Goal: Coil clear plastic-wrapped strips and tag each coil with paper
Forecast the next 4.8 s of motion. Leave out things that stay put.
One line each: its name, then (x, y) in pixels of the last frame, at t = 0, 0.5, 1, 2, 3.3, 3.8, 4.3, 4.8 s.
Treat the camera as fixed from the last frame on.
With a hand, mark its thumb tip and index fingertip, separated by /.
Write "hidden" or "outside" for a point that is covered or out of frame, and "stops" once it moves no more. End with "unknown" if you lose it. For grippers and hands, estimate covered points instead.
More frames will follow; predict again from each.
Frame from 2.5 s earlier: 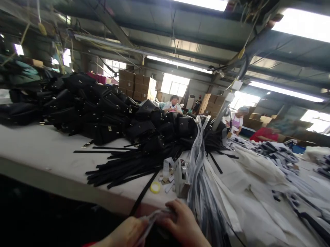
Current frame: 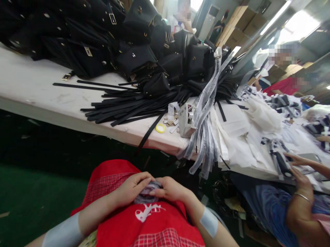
clear plastic-wrapped strip: (148, 191) (144, 190) (143, 189) (142, 188) hidden (150, 187) (146, 193) (146, 191)
right hand: (150, 195)/(150, 192) (170, 133)/(172, 127) (175, 129)/(174, 131) (170, 120)/(170, 124) (172, 133)/(167, 134) (191, 122)/(189, 118) (168, 194)/(164, 195) (171, 189)/(170, 193)

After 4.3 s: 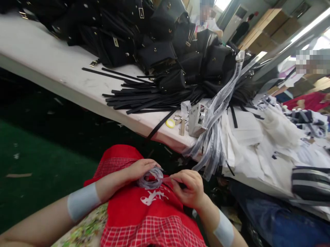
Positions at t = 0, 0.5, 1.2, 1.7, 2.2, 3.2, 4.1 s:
brown paper tag strip: (168, 180) (165, 181) (175, 155) (155, 165) (154, 160) (157, 167) (155, 160)
brown paper tag strip: hidden hidden hidden hidden hidden (168, 146) (185, 125)
left hand: (159, 165)/(161, 169) (158, 164)/(160, 168) (162, 167)/(163, 170) (160, 167)/(153, 179) (160, 168)/(158, 175) (155, 168)/(152, 178) (154, 164)/(159, 170)
right hand: (173, 182)/(169, 182) (177, 179)/(175, 182) (181, 167)/(178, 163) (163, 177)/(163, 169) (163, 170)/(158, 167) (177, 153)/(173, 151) (166, 174)/(160, 166)

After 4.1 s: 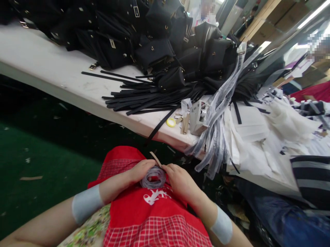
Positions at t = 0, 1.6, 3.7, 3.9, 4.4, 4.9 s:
clear plastic-wrapped strip: (153, 178) (149, 182) (158, 175) (155, 182) (158, 170) (162, 171)
brown paper tag strip: (156, 161) hidden hidden (159, 175) (163, 163) (161, 167)
left hand: (155, 164)/(160, 170) (157, 167)/(160, 171) (163, 168)/(162, 165) (163, 182)/(161, 176) (166, 164)/(167, 160) (165, 168)/(166, 165)
right hand: (168, 174)/(161, 166) (149, 174)/(150, 175) (160, 169)/(158, 172) (162, 172)/(158, 173) (173, 166)/(170, 151) (205, 121)/(204, 124)

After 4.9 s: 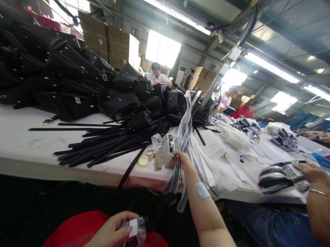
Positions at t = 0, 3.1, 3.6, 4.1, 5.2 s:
clear plastic-wrapped strip: (134, 233) hidden hidden (186, 149) (175, 171)

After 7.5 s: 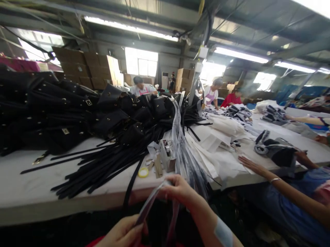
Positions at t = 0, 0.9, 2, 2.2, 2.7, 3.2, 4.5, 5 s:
clear plastic-wrapped strip: (161, 187) (150, 204) (139, 200) (138, 202) (148, 223) (126, 240) (128, 246) (125, 242)
right hand: (162, 190)/(164, 195) (174, 190)/(170, 188) (158, 198)/(160, 218) (156, 199)/(159, 219) (147, 201)/(142, 209) (168, 212)/(170, 203) (165, 220)/(164, 212) (157, 222)/(155, 222)

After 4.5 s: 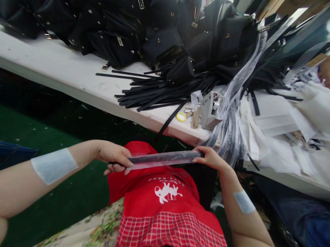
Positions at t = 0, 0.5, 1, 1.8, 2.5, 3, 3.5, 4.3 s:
clear plastic-wrapped strip: (162, 159) (162, 157) (161, 161) (188, 124) (194, 134) (169, 137) (173, 139) (172, 139)
left hand: (133, 167)/(127, 176) (145, 146)/(142, 162) (145, 159)/(133, 176) (176, 118)/(180, 127) unknown
right hand: (192, 161)/(191, 155) (187, 160)/(183, 158) (182, 157)/(184, 165) (185, 133)/(181, 126) (203, 127)/(197, 134) (165, 166)/(162, 167) (164, 160)/(162, 156) (169, 167)/(163, 176)

